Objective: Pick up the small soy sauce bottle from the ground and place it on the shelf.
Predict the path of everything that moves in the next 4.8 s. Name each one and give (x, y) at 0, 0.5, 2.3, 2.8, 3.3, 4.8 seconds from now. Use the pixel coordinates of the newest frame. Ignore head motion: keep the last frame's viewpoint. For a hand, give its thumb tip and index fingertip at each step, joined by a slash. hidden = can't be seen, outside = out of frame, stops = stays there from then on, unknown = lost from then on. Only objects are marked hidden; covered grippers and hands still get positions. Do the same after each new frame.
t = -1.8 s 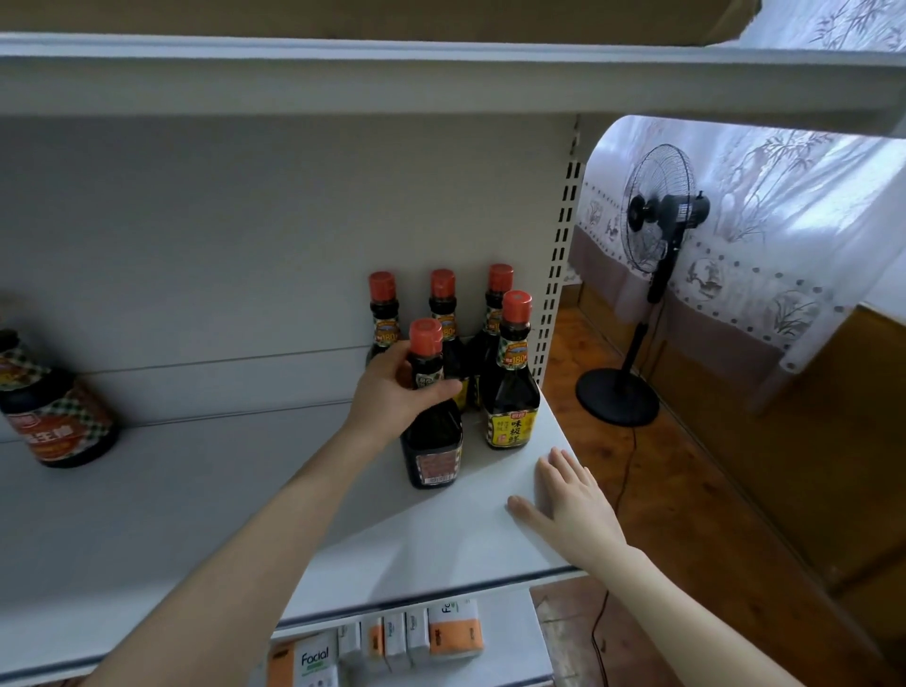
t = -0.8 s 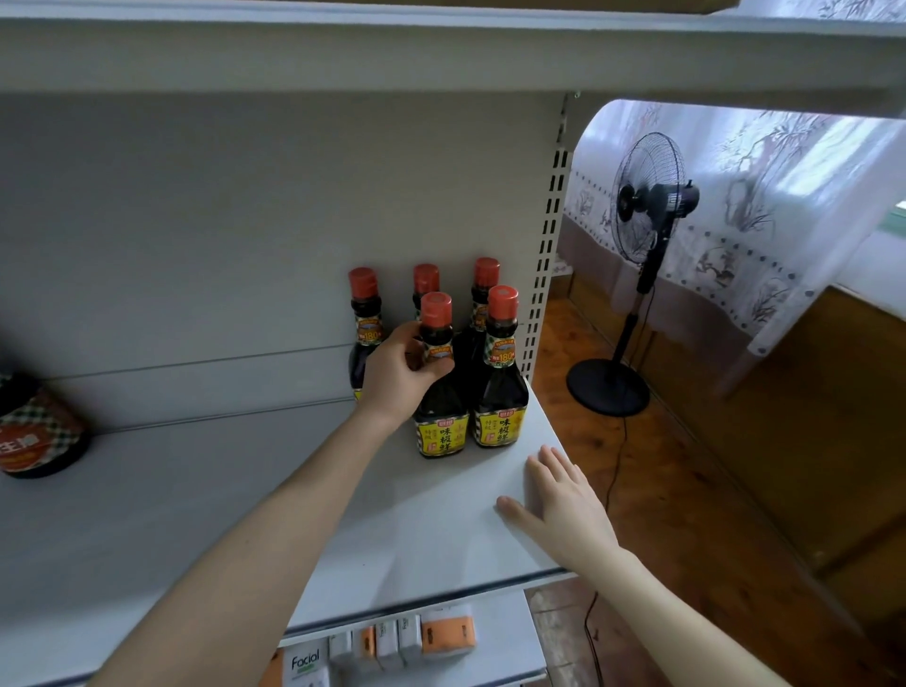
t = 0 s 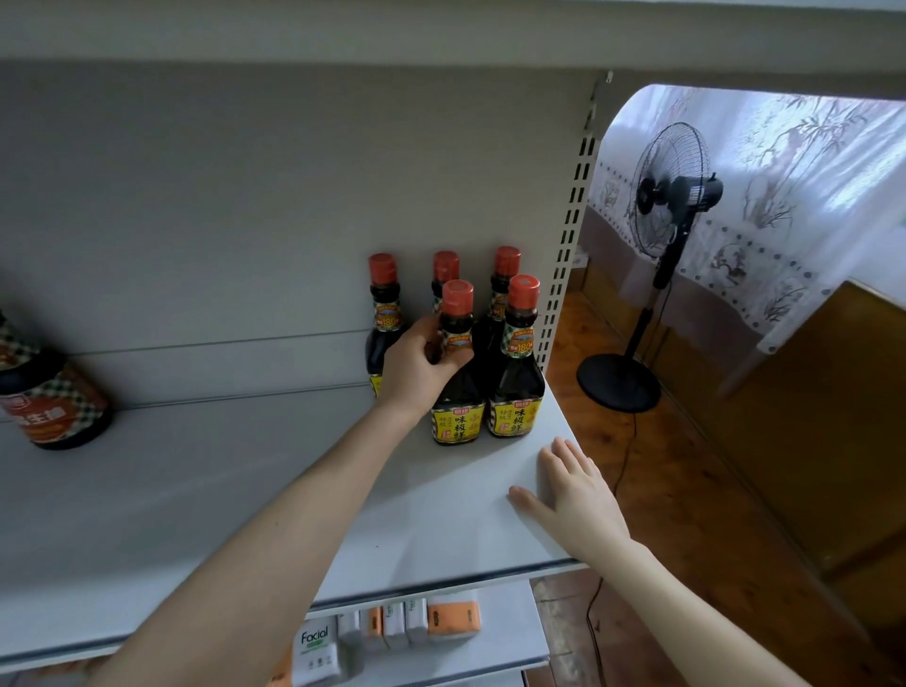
left hand: (470, 346)/(456, 323) (261, 498)/(248, 437) outside unknown
right hand: (515, 486)/(541, 438) (384, 508)/(430, 445) outside unknown

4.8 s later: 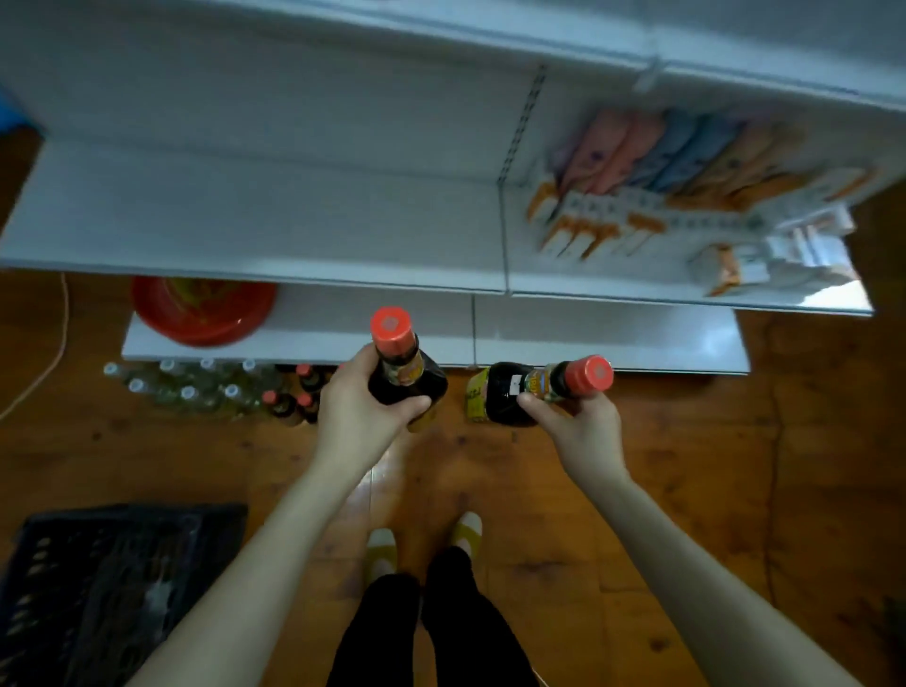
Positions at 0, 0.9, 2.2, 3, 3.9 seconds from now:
small soy sauce bottle with yellow label: (406, 373) outside outside outside outside
small soy sauce bottle with yellow label: (527, 391) outside outside outside outside
left hand: (429, 396)/(400, 343) outside outside outside outside
right hand: (519, 397)/(535, 379) outside outside outside outside

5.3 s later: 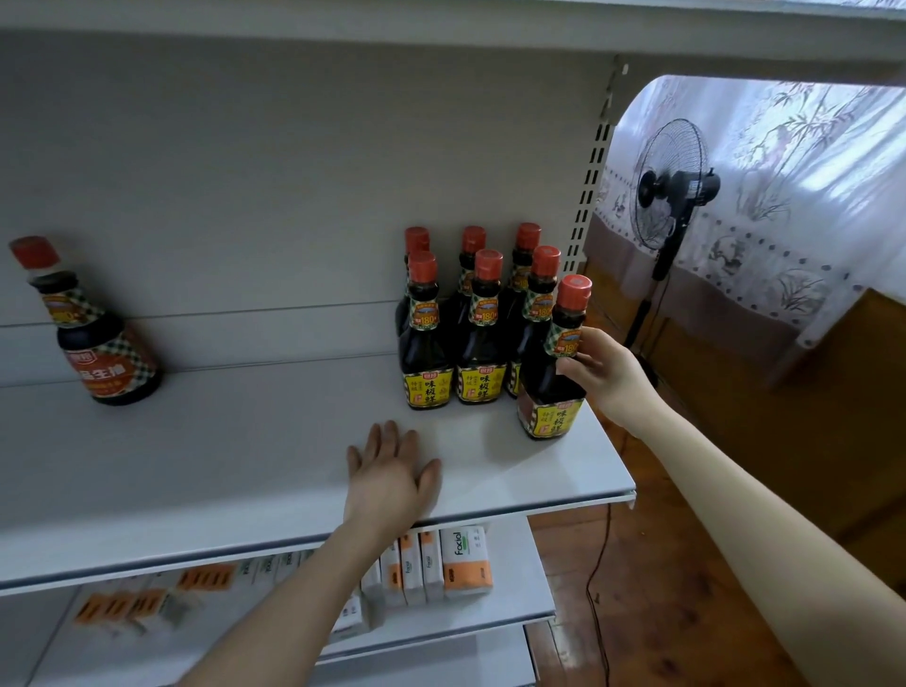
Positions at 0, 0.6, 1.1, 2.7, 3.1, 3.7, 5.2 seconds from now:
left hand: (432, 463)/(409, 438) (433, 459)/(410, 432) (96, 572)/(80, 511) outside outside outside outside
right hand: (557, 361)/(555, 333) (556, 362)/(571, 328) (329, 504)/(378, 446) outside unknown

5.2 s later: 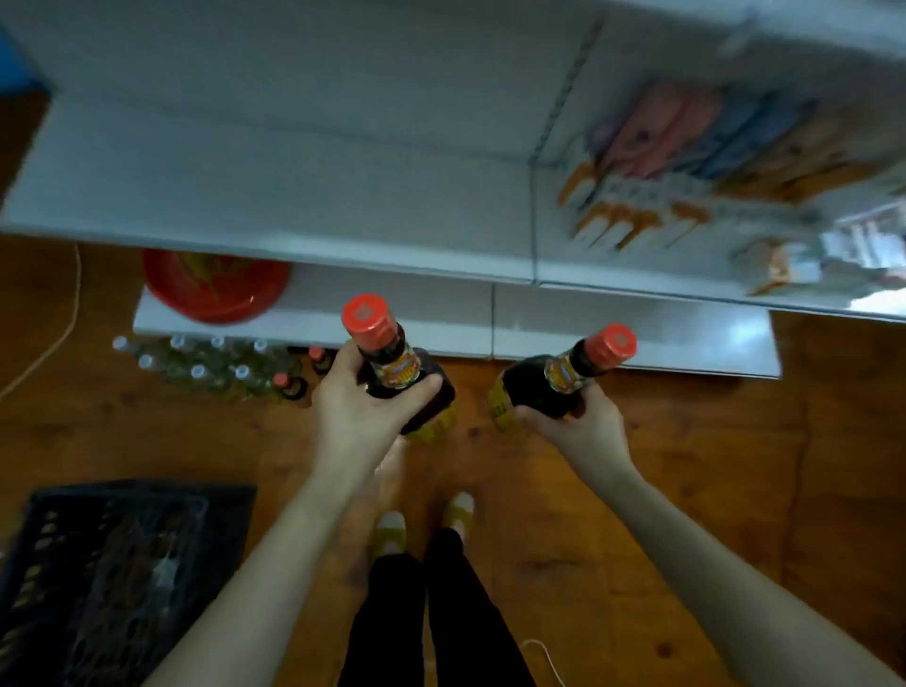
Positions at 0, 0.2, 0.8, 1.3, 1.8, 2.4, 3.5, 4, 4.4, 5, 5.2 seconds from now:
small soy sauce bottle with yellow label: (405, 377) (608, 346) outside outside outside outside outside outside outside outside outside
small soy sauce bottle with yellow label: (549, 382) (724, 395) outside outside outside outside outside outside outside stops
left hand: (437, 379)/(396, 340) (613, 338)/(585, 289) outside outside outside outside outside outside outside outside outside
right hand: (517, 411)/(547, 372) (674, 427)/(718, 383) outside outside outside outside outside outside outside outside outside

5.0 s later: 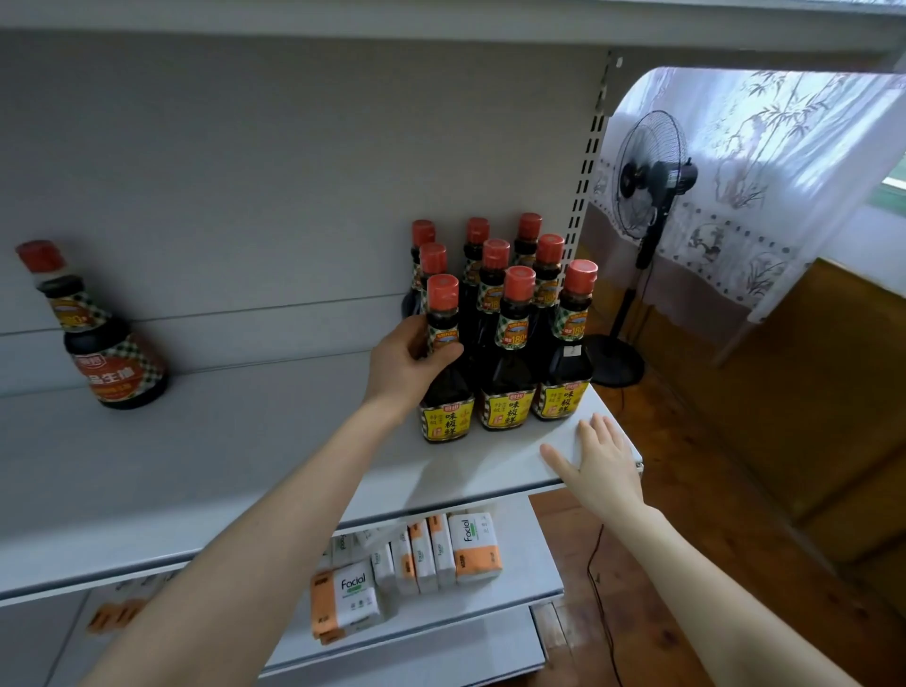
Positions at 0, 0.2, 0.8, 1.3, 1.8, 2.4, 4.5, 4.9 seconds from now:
left hand: (457, 344)/(445, 321) (463, 341)/(451, 319) (463, 343)/(446, 315) (425, 375)/(400, 342) (154, 540)/(139, 513) unknown
right hand: (545, 440)/(583, 410) (546, 441)/(583, 410) (546, 441)/(582, 411) (546, 442)/(581, 417) (394, 494)/(434, 453) outside outside outside

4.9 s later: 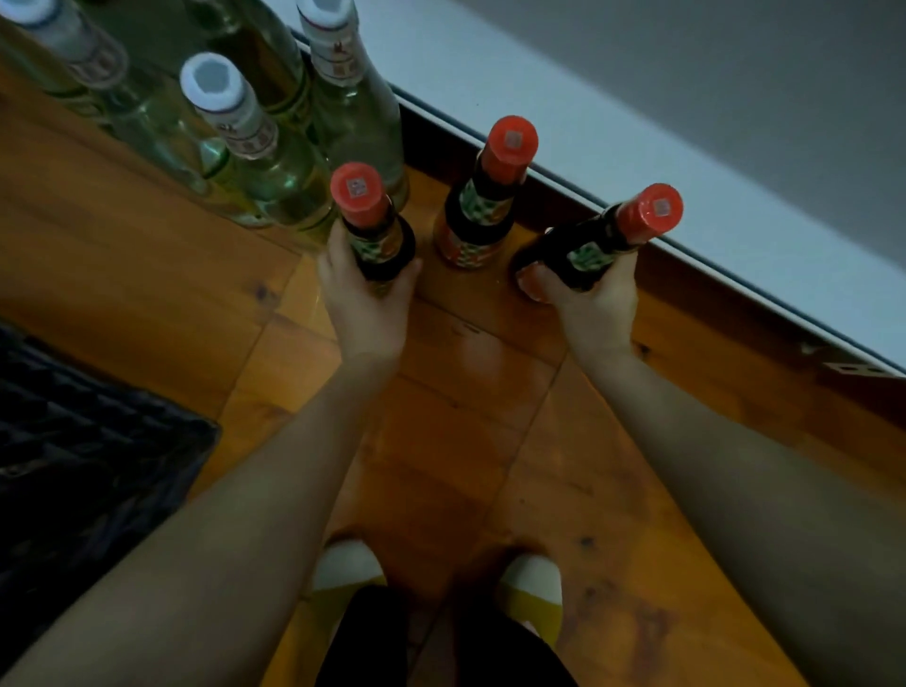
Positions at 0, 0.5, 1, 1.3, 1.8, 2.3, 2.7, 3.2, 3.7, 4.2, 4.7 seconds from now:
small soy sauce bottle with orange label: (377, 238) (381, 298) hidden hidden hidden hidden hidden hidden hidden hidden hidden
small soy sauce bottle with orange label: (585, 251) outside hidden hidden hidden hidden hidden hidden hidden hidden hidden
left hand: (414, 259)/(351, 218) (506, 362)/(374, 259) unknown
right hand: (535, 273)/(591, 236) (739, 434)/(840, 331) unknown

